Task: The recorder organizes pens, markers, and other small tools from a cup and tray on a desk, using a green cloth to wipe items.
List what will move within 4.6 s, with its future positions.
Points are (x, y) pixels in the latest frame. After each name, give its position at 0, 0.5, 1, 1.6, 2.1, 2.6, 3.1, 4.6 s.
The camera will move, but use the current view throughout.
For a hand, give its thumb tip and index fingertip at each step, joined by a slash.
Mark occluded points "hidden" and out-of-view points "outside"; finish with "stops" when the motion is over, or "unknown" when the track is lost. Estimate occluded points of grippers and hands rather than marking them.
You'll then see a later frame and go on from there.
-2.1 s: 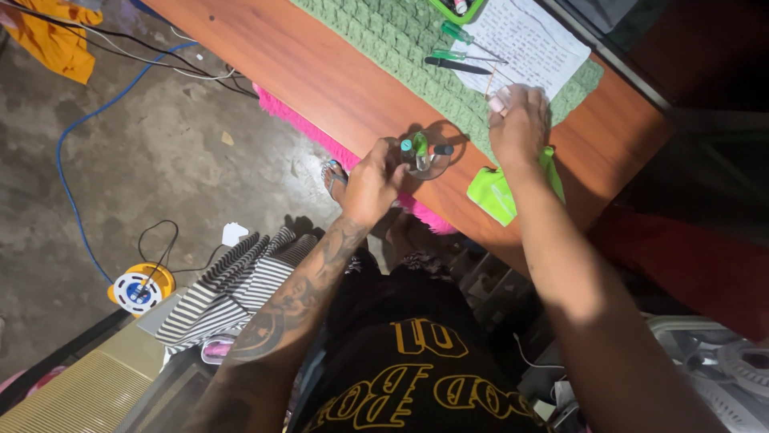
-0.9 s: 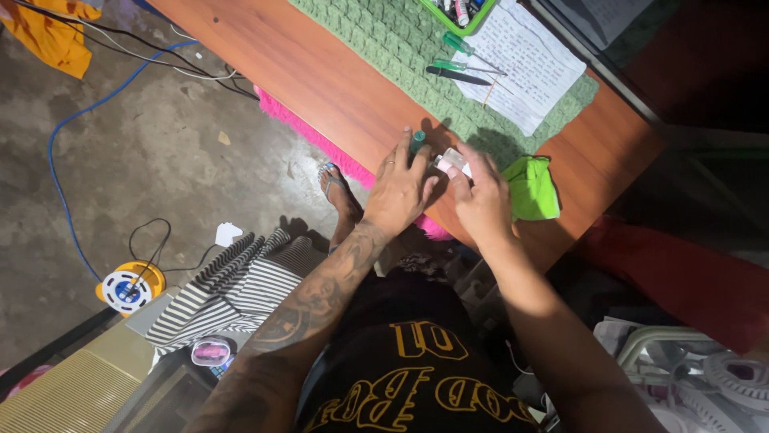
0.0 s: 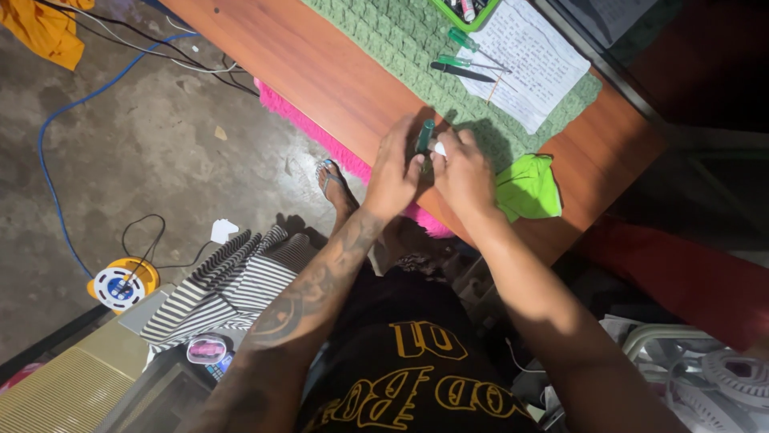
black pen: (463, 72) (463, 72) (454, 76) (452, 148) (452, 142) stops
pair of green-handled screwdrivers: (465, 52) (465, 52) (465, 52) (465, 52) (465, 52) (453, 49) (413, 167) (414, 151)
thin metal pin: hidden hidden hidden hidden hidden hidden (483, 86) (455, 160)
left hand: (419, 157)/(412, 119) (419, 163)/(410, 131) (420, 172)/(405, 133) (426, 163)/(415, 125) (419, 164)/(408, 130) (407, 164)/(396, 135) (429, 176)/(428, 152) (415, 168)/(403, 132)
right hand: (436, 155)/(440, 138) (468, 104)/(467, 99) (456, 84)/(462, 77) (449, 155)/(455, 142) (488, 83)/(490, 74) (471, 70)/(474, 66) (429, 172)/(435, 166) (469, 166)/(469, 164)

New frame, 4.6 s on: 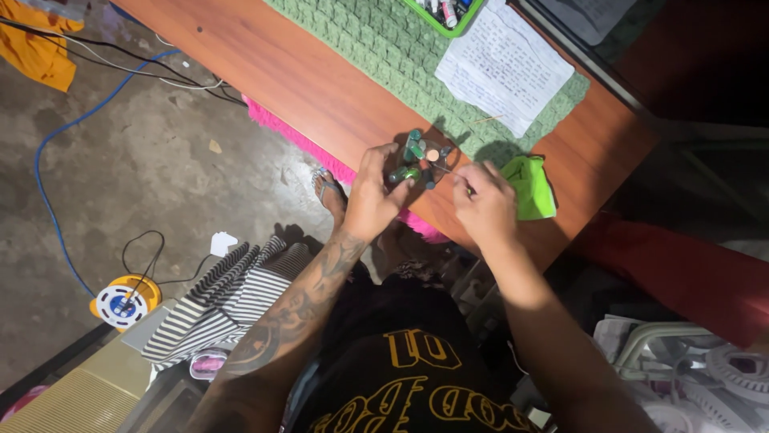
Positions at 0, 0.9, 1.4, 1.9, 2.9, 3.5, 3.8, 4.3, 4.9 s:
small clear glass cup: (423, 165) (420, 165) (421, 167) (415, 169) (415, 169) (415, 169) (415, 169) (415, 169) (407, 171)
thin orange stick: (494, 117) (452, 155) (431, 174) hidden hidden hidden hidden hidden hidden
pink tube with white cap: hidden hidden hidden hidden (299, 139) (313, 145) (227, 186) (239, 217) (426, 202)
left hand: (407, 180)/(393, 145) (401, 182)/(389, 150) (409, 191)/(394, 149) (386, 213)/(359, 163) (257, 209)/(233, 190) (265, 205)/(259, 196) (208, 204)/(193, 189) (217, 203)/(224, 205) (387, 214)/(363, 158)
right hand: (460, 176)/(460, 174) (480, 130)/(480, 117) (460, 159)/(458, 157) (398, 193)/(401, 189) (314, 160)/(313, 155) (311, 164)/(312, 146) (238, 182)/(232, 182) (222, 228)/(219, 207) (424, 205)/(433, 196)

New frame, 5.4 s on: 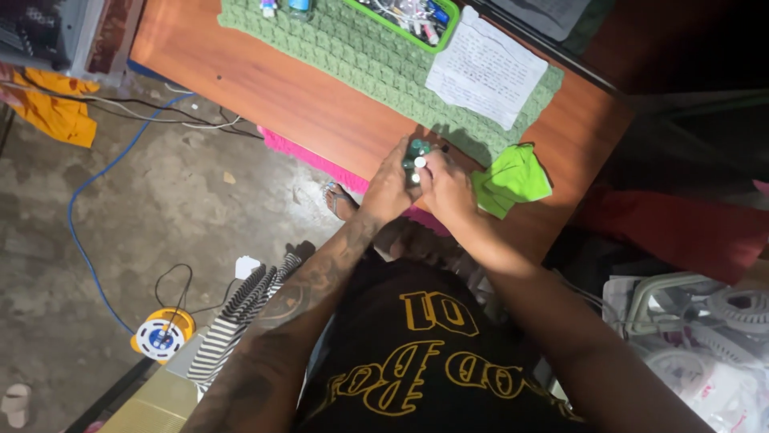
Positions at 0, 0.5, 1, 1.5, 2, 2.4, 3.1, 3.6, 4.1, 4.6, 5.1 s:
small clear glass cup: (419, 165) (435, 162) (540, 157) (591, 121) (599, 100) (599, 100) hidden hidden hidden hidden hidden
pink tube with white cap: (421, 164) (431, 161) (555, 150) (604, 106) (612, 93) hidden hidden hidden hidden hidden hidden
lime green cloth: (513, 179) (513, 179) (513, 179) (535, 174) (521, 180) (520, 186) hidden hidden hidden hidden hidden
left hand: (424, 186)/(404, 135) (444, 184)/(432, 144) (542, 183)/(553, 127) (517, 205)/(516, 178) (471, 206)/(475, 195) (429, 217)/(427, 193) (141, 263)/(91, 249) outside outside outside outside
right hand: (419, 168)/(426, 161) (444, 196)/(474, 157) (520, 170)/(569, 145) (565, 126)/(614, 112) (544, 156)/(580, 146) (461, 193)/(481, 165) (138, 255)/(101, 217) outside outside outside outside

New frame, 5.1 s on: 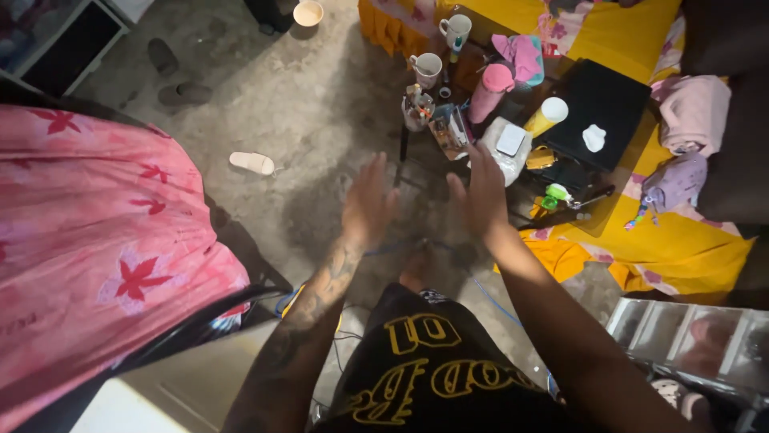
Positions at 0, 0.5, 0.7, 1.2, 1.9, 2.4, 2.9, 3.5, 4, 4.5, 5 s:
plastic cup full of pens: (417, 108) (417, 108) (417, 108) (417, 108) (420, 105) (486, 147) (556, 323) outside outside outside outside
left hand: (395, 193)/(379, 156) (398, 90)/(388, 50) (397, 89)/(392, 56) (396, 117)/(392, 110) (415, 98)/(415, 100) (471, 134)/(467, 140) (563, 297)/(568, 309) outside outside outside outside
right hand: (450, 179)/(470, 146) (456, 87)/(468, 60) (457, 84)/(465, 63) (441, 121)/(442, 120) (435, 117)/(436, 111) (489, 157)/(496, 157) (536, 346)/(543, 338) outside outside outside outside

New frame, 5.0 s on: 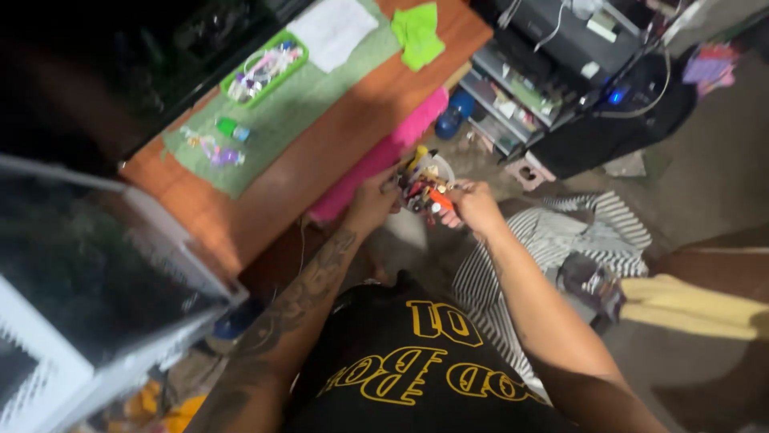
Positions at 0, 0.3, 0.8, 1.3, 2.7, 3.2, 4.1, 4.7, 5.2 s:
lime green cloth: (417, 35) (417, 35) (417, 35) (417, 35) (417, 35) (417, 35) (438, 17) (444, 4) outside
plastic cup full of pens: (427, 185) (423, 138) (415, 89) (400, 77) (412, 48) (411, 50) (406, 74) (401, 76) (399, 80)
left hand: (398, 191)/(402, 165) (396, 135)/(400, 112) (397, 94)/(395, 76) (392, 82)/(387, 66) (442, 55)/(382, 30) (416, 57)/(386, 43) (408, 91)/(412, 90) (403, 94)/(408, 93) (401, 97)/(407, 95)
right hand: (446, 191)/(440, 196) (442, 144)/(436, 149) (436, 94)/(429, 98) (414, 79)/(410, 85) (434, 61)/(410, 36) (433, 65)/(402, 39) (440, 40)/(431, 18) (442, 57)/(430, 35) (426, 58)/(416, 35)

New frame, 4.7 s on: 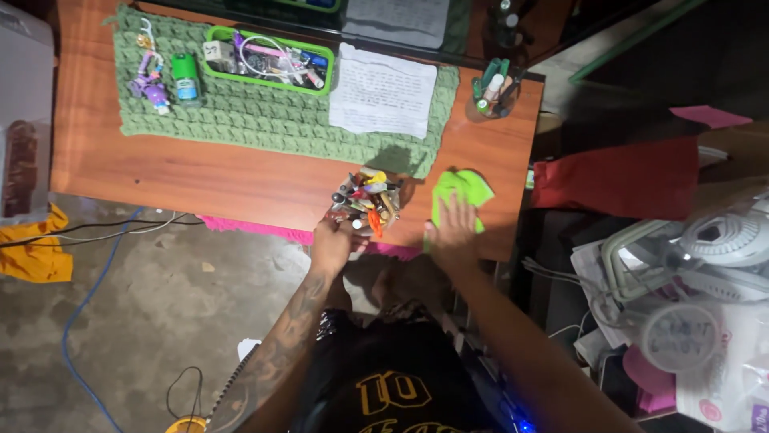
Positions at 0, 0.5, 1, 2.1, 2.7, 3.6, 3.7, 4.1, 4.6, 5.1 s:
lime green cloth: (460, 202) (458, 185) (421, 227) (222, 203) (407, 237) (407, 237) (407, 237) (407, 237) (407, 237) (449, 225)
plastic cup full of pens: (367, 203) (365, 202) (330, 223) (225, 255) (366, 198) (356, 197) stops
bunch of tan, green and black pens: hidden hidden hidden hidden hidden (392, 174) (396, 171) (423, 157) (431, 197) (414, 212)
left hand: (347, 220)/(359, 221) (347, 217)/(359, 219) (314, 240)/(326, 236) (219, 278)/(235, 273) (350, 221)/(358, 214) (341, 217)/(325, 194) (342, 217)/(325, 195) (335, 229)/(316, 216) (431, 225)/(414, 192) (425, 229)/(428, 220)
right hand: (428, 225)/(442, 196) (425, 203)/(441, 176) (406, 258)/(419, 226) (293, 239)/(299, 212) (433, 207)/(439, 181) (390, 180)/(389, 167) (396, 175)/(395, 163) (431, 154)/(429, 147) (426, 205)/(424, 204) (471, 205)/(478, 191)

